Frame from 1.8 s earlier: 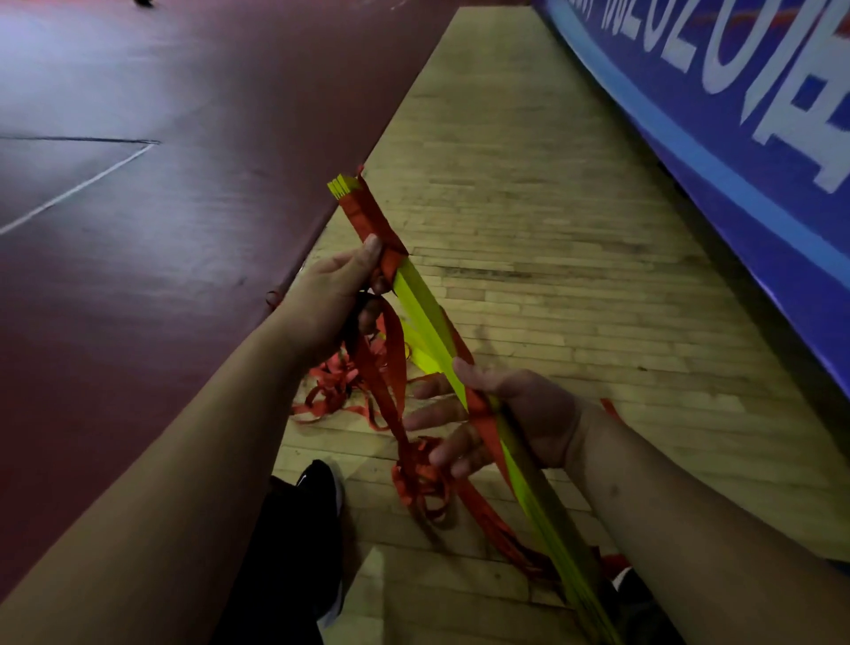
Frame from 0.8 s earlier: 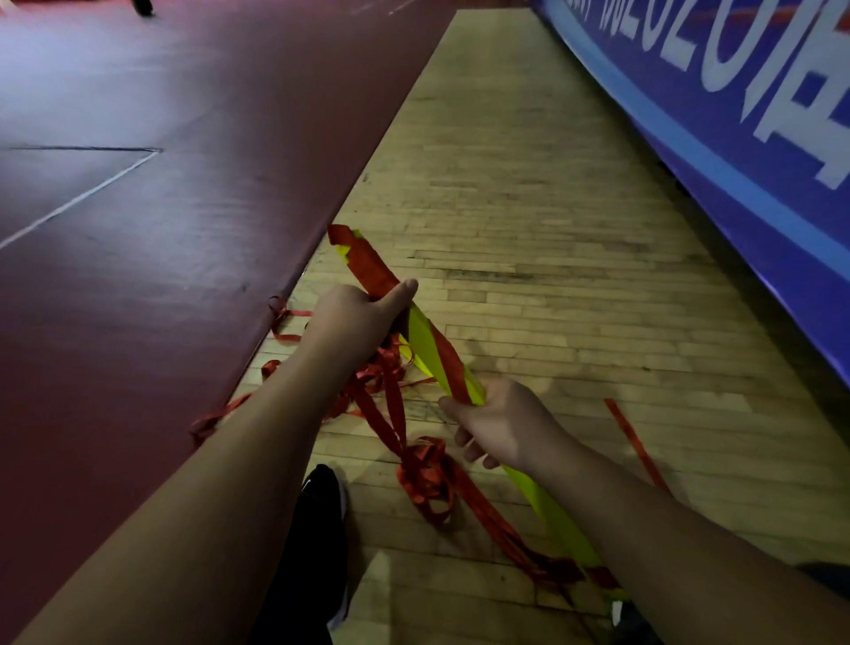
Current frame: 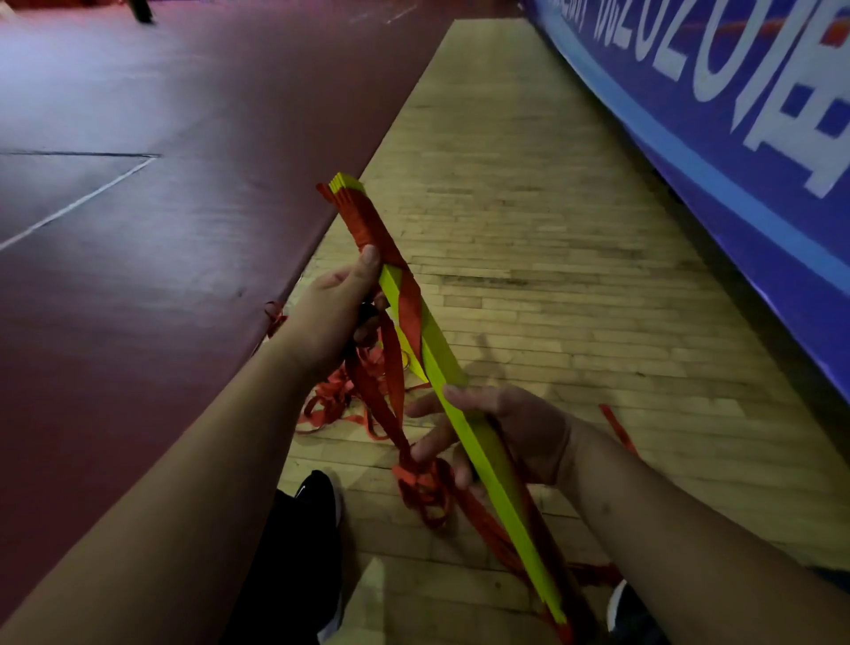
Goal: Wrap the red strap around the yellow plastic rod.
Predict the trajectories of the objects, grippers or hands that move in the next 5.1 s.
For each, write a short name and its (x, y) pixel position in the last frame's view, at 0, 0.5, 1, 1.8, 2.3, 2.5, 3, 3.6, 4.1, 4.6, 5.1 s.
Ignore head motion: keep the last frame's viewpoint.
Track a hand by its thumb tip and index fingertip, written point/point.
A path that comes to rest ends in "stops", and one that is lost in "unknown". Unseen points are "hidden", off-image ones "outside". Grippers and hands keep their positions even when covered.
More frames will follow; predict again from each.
bundle of yellow plastic slats: (445, 372) (447, 379) (446, 397) (443, 389) (449, 391) (452, 399) (445, 412) (443, 389) (446, 377) (447, 381) (444, 402)
red strap: (393, 277) (396, 286) (378, 325) (375, 284) (381, 292) (385, 300) (380, 326) (382, 289) (395, 287) (401, 294) (384, 323)
left hand: (376, 247)/(385, 297) (378, 271)/(387, 311) (393, 295)/(374, 348) (374, 258)/(382, 314) (371, 282)/(374, 333) (374, 291)/(378, 331) (410, 315)/(381, 364) (382, 266)/(383, 310) (383, 274)/(391, 317) (387, 285)/(392, 323) (415, 312)/(387, 361)
right hand: (439, 390)/(407, 416) (427, 398)/(421, 403) (431, 417)/(441, 419) (429, 388)/(399, 423) (420, 402)/(413, 414) (422, 404)/(422, 413) (413, 426)/(432, 429) (433, 372)/(412, 435) (433, 388)/(408, 412) (421, 394)/(418, 405) (417, 421)/(438, 427)

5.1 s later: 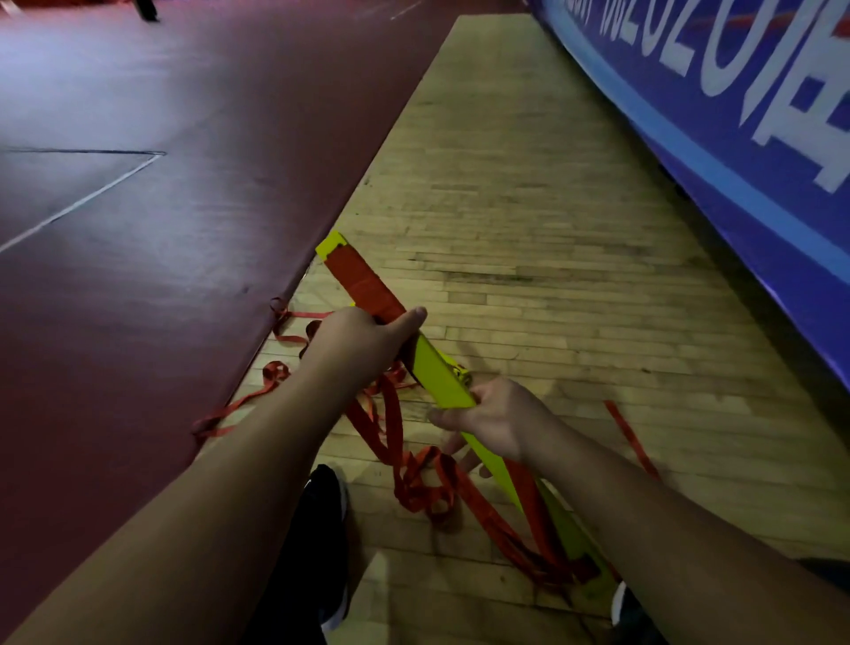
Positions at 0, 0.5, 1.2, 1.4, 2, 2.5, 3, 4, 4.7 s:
bundle of yellow plastic slats: (452, 395) (463, 366) (471, 377) (469, 383) (457, 383) (461, 366) (467, 388) (464, 364) (464, 375)
red strap: (392, 317) (392, 267) (420, 281) (421, 291) (404, 297) (419, 284) (418, 307) (422, 277) (426, 294)
left hand: (423, 306)/(394, 354) (404, 257)/(407, 312) (409, 277)/(410, 322) (410, 286)/(411, 328) (413, 283)/(398, 338) (407, 274)/(408, 324) (412, 306)/(409, 343) (407, 270)/(417, 313) (418, 296)/(418, 332)
right hand: (424, 414)/(445, 420) (455, 345)/(417, 429) (436, 373)/(419, 398) (431, 376)/(425, 400) (446, 349)/(433, 417) (454, 361)/(420, 392) (439, 385)/(447, 400) (453, 358)/(426, 394) (440, 375)/(441, 400)

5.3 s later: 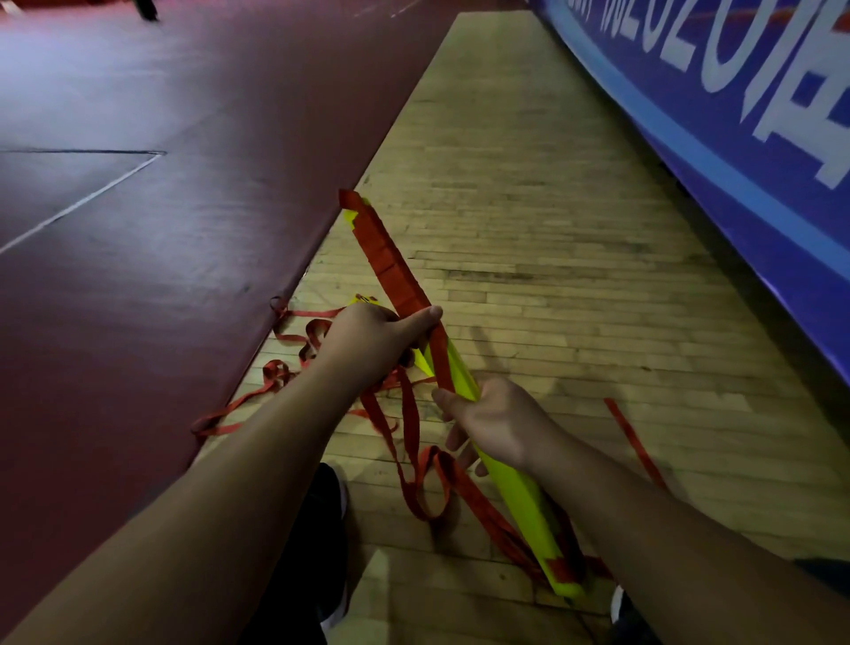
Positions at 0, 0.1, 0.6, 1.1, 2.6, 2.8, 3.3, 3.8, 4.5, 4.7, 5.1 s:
bundle of yellow plastic slats: (456, 380) (455, 380) (456, 359) (460, 357) (452, 344) (455, 352) (457, 365) (446, 357) (452, 340) (454, 346) (460, 365)
red strap: (417, 309) (416, 305) (422, 274) (426, 277) (422, 271) (426, 284) (424, 299) (406, 294) (415, 263) (425, 272) (433, 300)
left hand: (436, 304)/(417, 348) (431, 302)/(417, 345) (414, 275)/(423, 320) (407, 280)/(412, 319) (419, 270)/(429, 310) (418, 281)/(424, 320) (430, 296)/(419, 343) (425, 284)/(411, 333) (415, 257)/(428, 305) (416, 265)/(432, 310) (422, 297)/(420, 342)
right hand: (432, 387)/(451, 398) (433, 386)/(444, 407) (448, 351)/(444, 414) (444, 371)/(423, 399) (448, 348)/(425, 391) (444, 362)/(430, 392) (436, 374)/(445, 384) (425, 369)/(438, 374) (461, 330)/(409, 393) (460, 336)/(425, 378) (443, 366)/(442, 387)

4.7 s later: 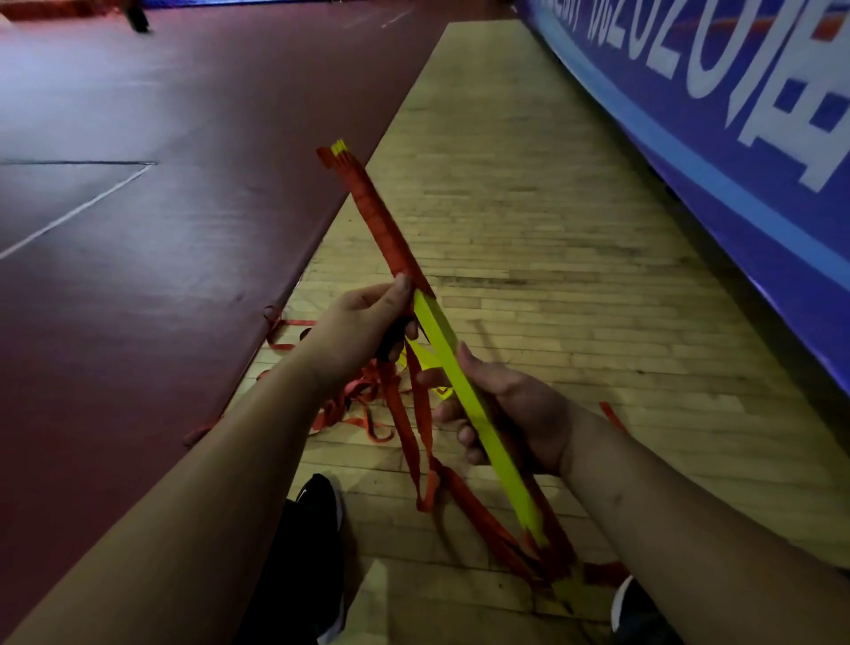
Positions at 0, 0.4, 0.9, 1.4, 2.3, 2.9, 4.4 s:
bundle of yellow plastic slats: (446, 355) (453, 373) (449, 379) (450, 355) (455, 366) (449, 368) (452, 354)
red strap: (416, 282) (425, 309) (407, 317) (417, 283) (436, 306) (424, 313) (444, 316)
left hand: (406, 275)/(423, 320) (414, 306)/(413, 351) (438, 318)/(424, 363) (418, 277)/(426, 334) (423, 301)/(423, 344) (441, 316)/(427, 351) (439, 320)/(429, 361)
right hand: (452, 345)/(418, 388) (436, 375)/(436, 396) (437, 399)/(447, 403) (450, 378)/(405, 408) (434, 397)/(437, 396) (428, 402)/(433, 407) (428, 389)/(431, 401)

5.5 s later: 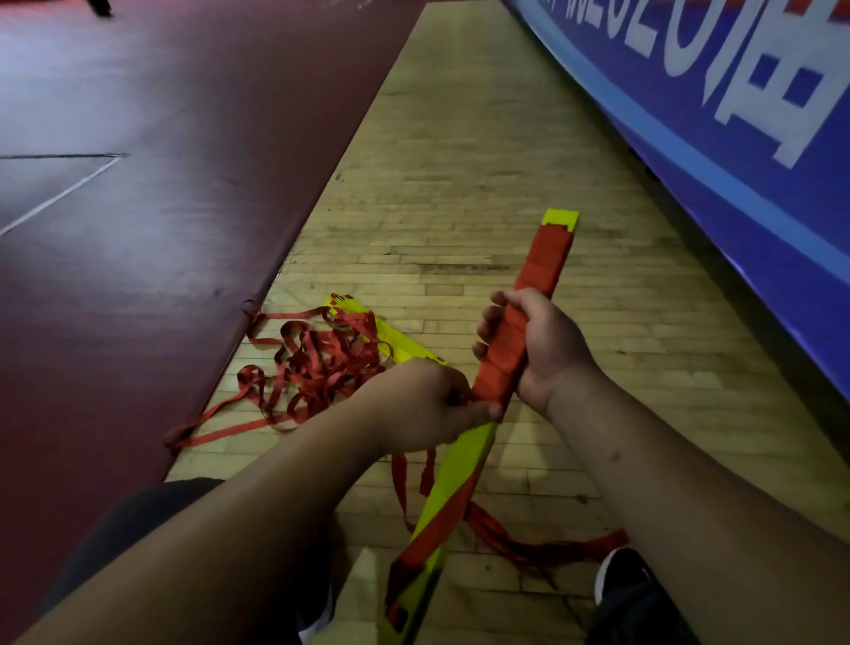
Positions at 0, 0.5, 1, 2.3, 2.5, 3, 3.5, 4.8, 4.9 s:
bundle of yellow plastic slats: (483, 415) (490, 419) (496, 428) (498, 411) (487, 427) (494, 411) (513, 405) (489, 418) (488, 418)
red strap: (493, 388) (496, 402) (500, 420) (505, 394) (500, 395) (500, 395) (516, 396) (495, 401) (495, 401)
left hand: (497, 408)/(452, 420) (500, 438)/(464, 440) (501, 444)/(471, 456) (485, 391)/(460, 422) (506, 415)/(459, 427) (510, 416)/(475, 436) (505, 403)/(517, 426) (508, 433)/(458, 428) (508, 430)/(464, 430)
right hand: (499, 296)/(490, 299) (514, 264)/(487, 277) (503, 268)/(492, 283) (510, 285)/(499, 297) (507, 307)/(499, 318) (513, 270)/(495, 287) (525, 256)/(501, 264) (496, 297)/(496, 303) (498, 297)/(498, 300)

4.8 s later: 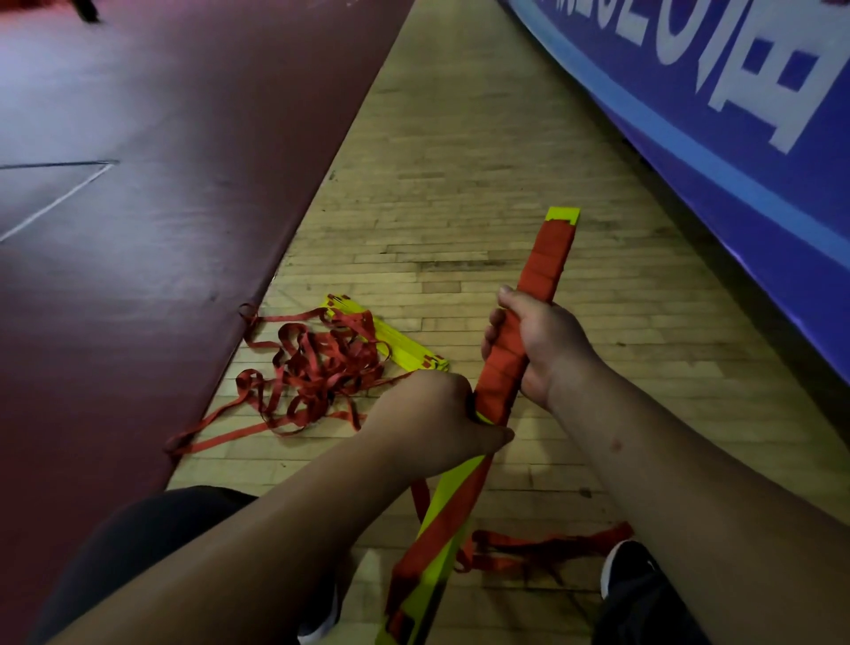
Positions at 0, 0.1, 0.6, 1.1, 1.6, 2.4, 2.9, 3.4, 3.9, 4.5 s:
bundle of yellow plastic slats: (489, 416) (488, 416) (508, 389) (512, 400) (497, 413) (500, 391) (515, 399) (506, 408) (496, 410) (510, 407)
red strap: (494, 399) (494, 399) (509, 383) (515, 397) (501, 399) (505, 382) (516, 400) (506, 408) (496, 410) (512, 401)
left hand: (508, 431)/(457, 428) (508, 428)/(464, 429) (506, 399)/(524, 421) (494, 402)/(472, 437) (510, 420)/(467, 426) (506, 398)/(515, 422) (499, 416)/(489, 443) (480, 410)/(473, 432) (513, 440)/(466, 429) (513, 413)/(505, 450)
right hand: (492, 293)/(492, 299) (494, 293)/(494, 296) (547, 235)/(504, 243) (512, 262)/(506, 269) (506, 278)/(509, 286) (543, 239)/(485, 247) (532, 249)/(515, 263) (497, 276)/(494, 289) (503, 282)/(490, 301) (556, 245)/(511, 261)

